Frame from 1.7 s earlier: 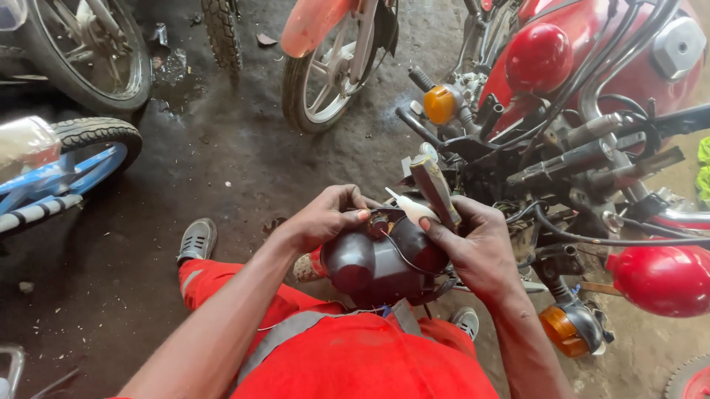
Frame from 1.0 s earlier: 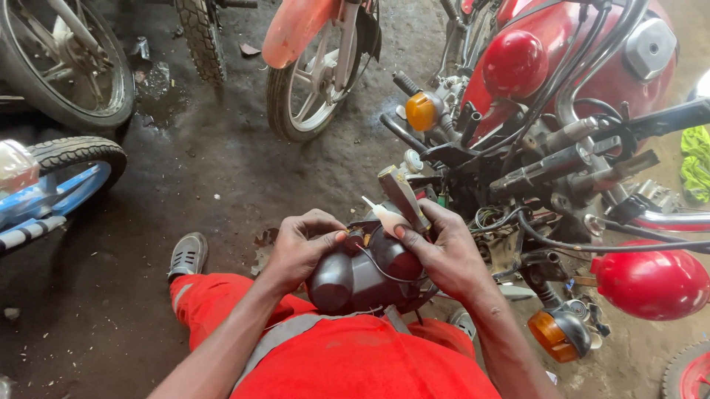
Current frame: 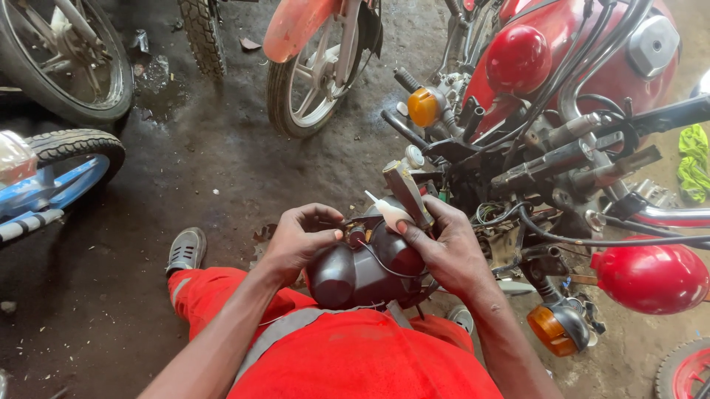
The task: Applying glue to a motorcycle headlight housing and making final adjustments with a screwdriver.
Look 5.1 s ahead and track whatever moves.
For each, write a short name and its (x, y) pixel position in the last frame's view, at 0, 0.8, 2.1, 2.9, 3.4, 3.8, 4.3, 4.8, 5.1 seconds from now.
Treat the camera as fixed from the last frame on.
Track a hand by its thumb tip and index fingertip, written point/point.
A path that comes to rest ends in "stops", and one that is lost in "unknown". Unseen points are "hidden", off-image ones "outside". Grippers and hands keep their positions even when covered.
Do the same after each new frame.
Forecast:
gray-handled screwdriver: (410, 199) (413, 202) (400, 193) (388, 194) (384, 196) (383, 197) (385, 197) (389, 197) (391, 199)
left hand: (345, 235)/(341, 219) (350, 238)/(344, 220) (360, 231)/(350, 222) (351, 234)/(343, 218) (348, 234)/(344, 218) (345, 234)/(342, 218) (345, 234)/(333, 220) (345, 233)/(324, 222) (346, 232)/(318, 226)
right hand: (390, 222)/(392, 222) (394, 226)/(399, 226) (399, 219)/(393, 217) (396, 222)/(396, 222) (393, 223)/(394, 222) (394, 225)/(399, 227) (394, 224)/(402, 229) stops

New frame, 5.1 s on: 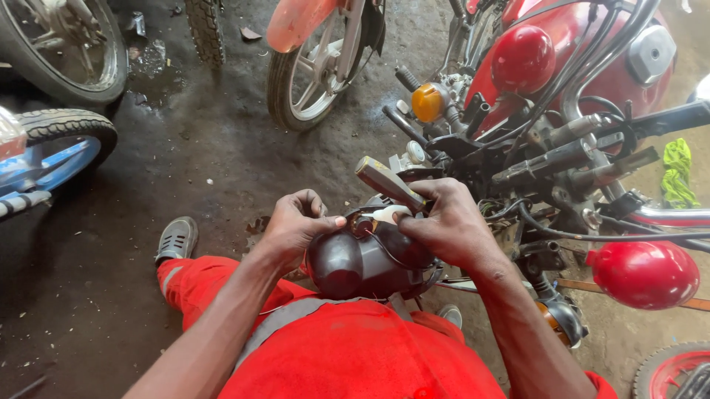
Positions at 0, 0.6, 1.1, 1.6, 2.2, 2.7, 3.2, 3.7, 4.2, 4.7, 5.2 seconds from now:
white glue bottle: (388, 213) (388, 213) (387, 169) (337, 193) (326, 192) (331, 193) (334, 194) stops
gray-handled screwdriver: (397, 188) (398, 187) (431, 154) (375, 181) (505, 179) (477, 191) (482, 192) (476, 197) (480, 199) (478, 201) (457, 207)
left hand: (348, 222)/(320, 214) (347, 222)/(317, 217) (344, 218)/(335, 211) (350, 206)/(350, 199) (328, 206)/(330, 200) (334, 204)/(335, 199) (337, 205)/(338, 199) stops
right hand: (401, 213)/(408, 221) (403, 215)/(410, 222) (384, 178)/(394, 175) (340, 201)/(350, 199) (448, 175)/(436, 187) (423, 184)/(421, 188) (427, 184)/(425, 190) (412, 193)/(413, 196) (418, 192)/(417, 198) (412, 193)/(411, 197) (400, 200)/(400, 202)

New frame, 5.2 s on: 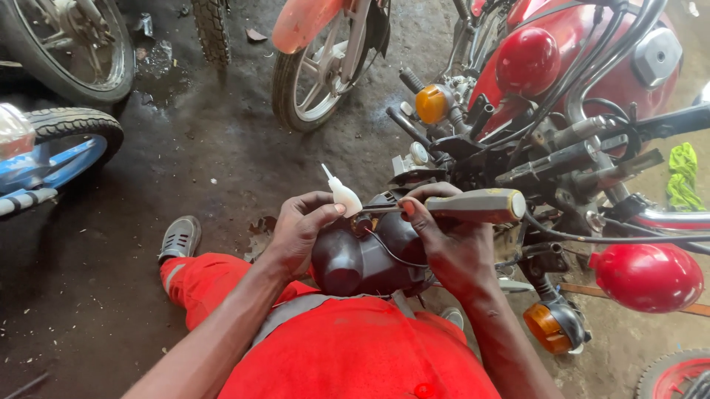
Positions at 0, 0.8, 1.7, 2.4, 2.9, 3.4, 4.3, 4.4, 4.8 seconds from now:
white glue bottle: (344, 196) (345, 197) (340, 193) (345, 196) (347, 197) (350, 195) (383, 187) (382, 191) (382, 195)
gray-handled screwdriver: (463, 207) (467, 209) (481, 212) (475, 210) (472, 206) (519, 151) (400, 147) (392, 152) (384, 161)
left hand: (344, 208)/(345, 202) (345, 207)/(346, 204) (343, 203)/(344, 199) (346, 206)/(347, 204) (347, 208)/(348, 205) (350, 208)/(350, 203) (334, 206)/(338, 183) (332, 207)/(337, 183) (327, 207)/(333, 181)
right hand: (405, 200)/(405, 202) (413, 199)/(412, 204) (424, 198)/(419, 205) (418, 198)/(411, 206) (415, 198)/(412, 205) (471, 155)/(454, 173) (394, 184)/(398, 185) (393, 190)/(400, 193) (391, 191)/(398, 190)

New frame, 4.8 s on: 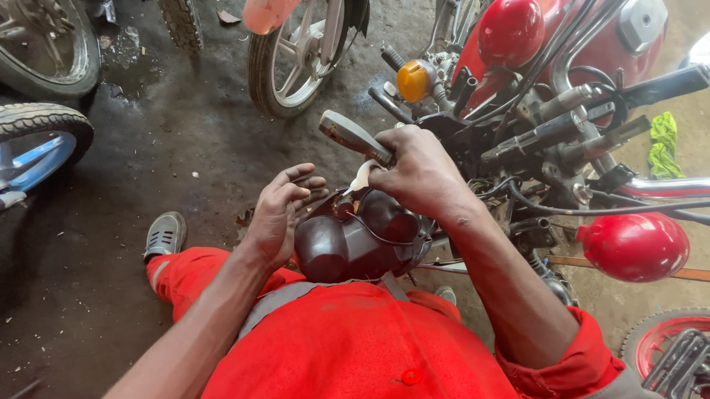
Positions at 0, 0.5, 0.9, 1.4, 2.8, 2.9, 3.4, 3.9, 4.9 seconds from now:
white glue bottle: (363, 177) (363, 178) (363, 183) (365, 185) (350, 190) (345, 192) (337, 198) stops
gray-handled screwdriver: (364, 142) (363, 144) (362, 149) (364, 153) (348, 156) (342, 159) (330, 167) (317, 174) (321, 174)
left hand: (307, 193)/(313, 166) (304, 199)/(300, 161) (302, 197)/(301, 162) (301, 196)/(299, 164) (297, 198)/(293, 164) (297, 196)/(293, 163) (297, 196)/(295, 164) (300, 202)/(298, 167) (298, 202)/(297, 170)
right hand: (373, 173)/(380, 172) (375, 174)/(380, 173) (375, 181)/(379, 178) (373, 184)/(381, 182) (361, 185)/(373, 186) (355, 187)/(367, 187) (346, 189)/(361, 191) (345, 193)/(354, 194) (339, 185)/(354, 193)

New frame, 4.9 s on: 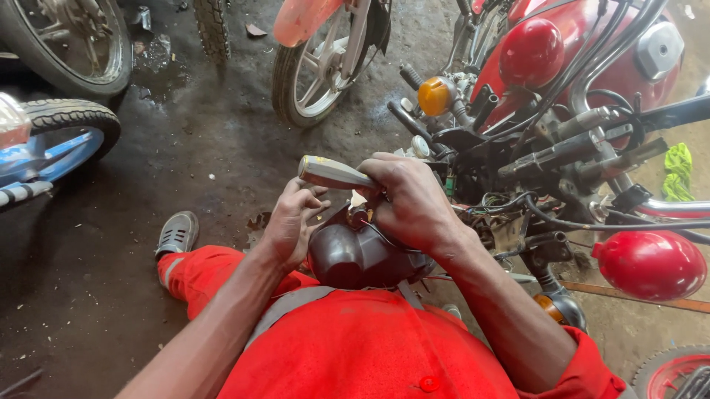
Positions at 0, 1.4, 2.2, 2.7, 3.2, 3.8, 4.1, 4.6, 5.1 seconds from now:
white glue bottle: (357, 199) (374, 195) (373, 183) (374, 165) (347, 184) (336, 186) (336, 186) (337, 187) (331, 184)
gray-handled screwdriver: (346, 177) (367, 172) (388, 149) (422, 150) (374, 157) (487, 96) (449, 114) (447, 109) (397, 139)
left hand: (320, 204)/(319, 175) (321, 204)/(318, 175) (320, 199)/(319, 173) (357, 198)/(351, 177) (350, 194)/(348, 182) (335, 192)/(336, 187) (337, 191)/(337, 186) (336, 192)/(338, 188) (332, 187)/(330, 188)
right hand: (362, 189)/(377, 197) (382, 185)/(394, 193) (386, 173)/(395, 182) (384, 161)/(394, 159) (351, 190)/(360, 187) (451, 101)/(435, 130) (415, 121)/(411, 143) (415, 111)/(409, 143) (395, 171)/(400, 179)

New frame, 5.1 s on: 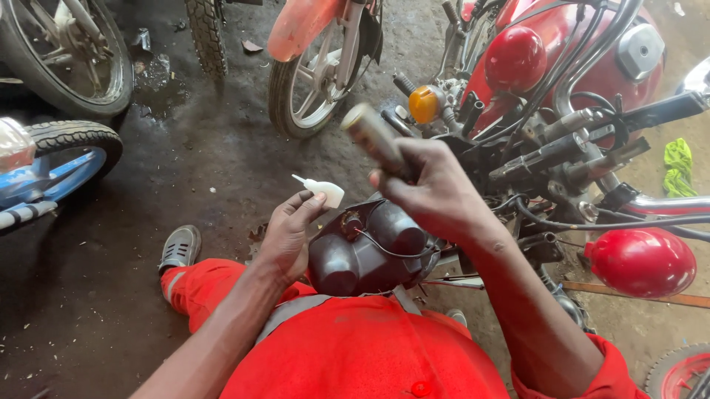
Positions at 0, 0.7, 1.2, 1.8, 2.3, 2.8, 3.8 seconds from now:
white glue bottle: (324, 193) (305, 191) (309, 191) (318, 199) (307, 213) (290, 217) (347, 175)
gray-handled screwdriver: (383, 146) (344, 244) (337, 227) (416, 164) (441, 167) (435, 217) (443, 194)
black motorcycle gauge housing: (369, 250) (362, 268) (363, 259) (364, 247) (357, 251) (350, 256) (388, 207)
left hand: (325, 196)/(324, 196) (305, 195)/(302, 198) (310, 194)/(308, 196) (321, 202)/(316, 197) (308, 215)/(303, 211) (293, 217)/(290, 217) (352, 180)/(344, 175)
right hand: (382, 178)/(387, 185) (349, 239)/(362, 241) (345, 236)/(354, 233) (404, 188)/(396, 183) (412, 182)/(411, 179) (418, 225)/(413, 219) (416, 193)/(416, 194)

